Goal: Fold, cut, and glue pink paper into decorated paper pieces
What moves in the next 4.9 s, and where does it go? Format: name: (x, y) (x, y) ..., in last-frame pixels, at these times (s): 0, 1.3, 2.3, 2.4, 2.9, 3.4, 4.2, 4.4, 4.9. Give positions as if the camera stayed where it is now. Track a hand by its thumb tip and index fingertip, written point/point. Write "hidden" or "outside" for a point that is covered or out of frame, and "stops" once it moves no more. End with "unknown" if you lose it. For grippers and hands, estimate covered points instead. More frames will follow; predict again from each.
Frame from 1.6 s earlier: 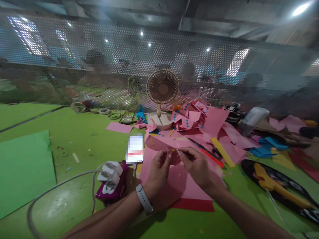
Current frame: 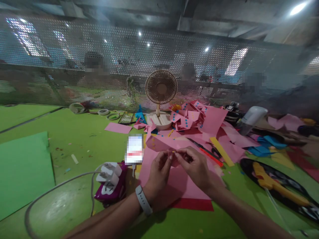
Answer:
left hand: (174, 155)/(175, 156) (175, 155)/(175, 158) (176, 155)/(177, 157) (176, 155)/(177, 157) (175, 155)/(175, 158) (175, 153)/(173, 159) (174, 153)/(171, 161) (170, 150)/(172, 157) (173, 152)/(170, 161)
right hand: (178, 155)/(177, 154) (178, 152)/(177, 154) (178, 155)/(178, 155) (178, 154)/(180, 154) (182, 150)/(184, 148) (179, 151)/(180, 155) (177, 154)/(176, 157) (177, 153)/(178, 157) (175, 155)/(175, 160)

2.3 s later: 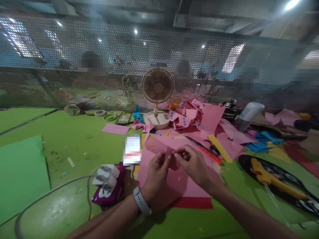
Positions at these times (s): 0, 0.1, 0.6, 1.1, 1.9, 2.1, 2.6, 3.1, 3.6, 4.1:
left hand: (174, 154)/(175, 156) (174, 154)/(175, 156) (173, 155)/(173, 158) (172, 153)/(171, 159) (171, 153)/(169, 161) (168, 150)/(170, 157) (171, 152)/(168, 161) (171, 152)/(171, 157) stops
right hand: (176, 154)/(176, 155) (176, 154)/(178, 153) (180, 150)/(182, 147) (177, 151)/(178, 154) (175, 154)/(174, 157) (175, 152)/(176, 156) (173, 155)/(174, 159) (177, 150)/(177, 154) stops

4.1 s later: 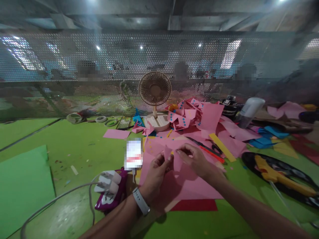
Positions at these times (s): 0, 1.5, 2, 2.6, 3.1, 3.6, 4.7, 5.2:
yellow hot glue gun: (271, 173) (271, 173) (273, 170) (271, 171) (276, 164) (212, 144) (200, 153) (200, 156)
left hand: (173, 156)/(173, 161) (171, 154)/(170, 160) (173, 154)/(169, 161) (172, 156)/(172, 162) (173, 156)/(171, 163) (170, 153)/(169, 158) (170, 154)/(172, 152) (171, 154)/(172, 151)
right hand: (177, 151)/(178, 155) (202, 134)/(196, 132) (284, 180)/(270, 169) (283, 182)/(270, 169) (282, 172)/(276, 163) (207, 151)/(203, 153) (192, 161)/(193, 163) (191, 163)/(190, 162)

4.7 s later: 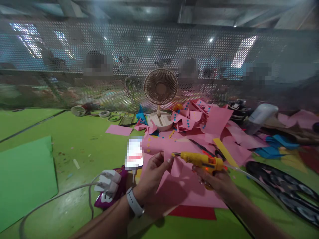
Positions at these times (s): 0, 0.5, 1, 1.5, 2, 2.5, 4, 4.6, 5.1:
yellow hot glue gun: (203, 161) (203, 164) (203, 165) (203, 166) (203, 177) (203, 180) (205, 173) (206, 173) (207, 176)
left hand: (173, 159)/(174, 157) (173, 159)/(174, 155) (173, 159)/(175, 160) (174, 160)/(175, 161) (176, 161)/(176, 164) (179, 162)/(178, 166) (177, 162)/(178, 164) (178, 163)/(179, 162) (179, 163)/(176, 166)
right hand: (195, 169)/(195, 169) (193, 171)/(192, 168) (194, 173)/(192, 169) (194, 173)/(194, 173) (202, 175)/(196, 174) (204, 174)/(197, 169) (200, 177)/(198, 174) (202, 178)/(198, 175) (203, 178)/(201, 176)

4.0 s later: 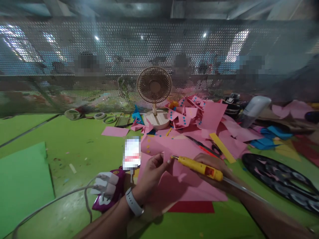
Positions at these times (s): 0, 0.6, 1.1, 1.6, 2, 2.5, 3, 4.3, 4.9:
small folded pink paper piece with yellow decoration: (170, 163) (171, 165) (171, 165) (179, 171) stops
yellow hot glue gun: (201, 169) (202, 169) (202, 171) (226, 161) (241, 154) (267, 170) (269, 181) stops
left hand: (173, 160)/(174, 162) (174, 161)/(175, 160) (175, 161)/(172, 164) (181, 166)/(180, 170) (178, 164)/(175, 166) (179, 167)/(177, 168) (180, 167)/(180, 174) stops

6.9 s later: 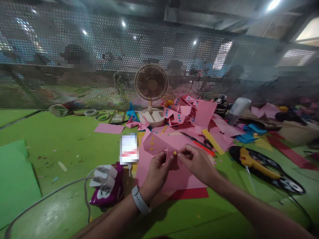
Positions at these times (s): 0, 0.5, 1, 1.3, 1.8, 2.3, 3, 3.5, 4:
right hand: (179, 153)/(178, 156) (179, 154)/(179, 157) (182, 153)/(183, 155) (183, 151)/(181, 147) (181, 152)/(179, 153) (180, 153)/(178, 154) (176, 153)/(179, 157) stops

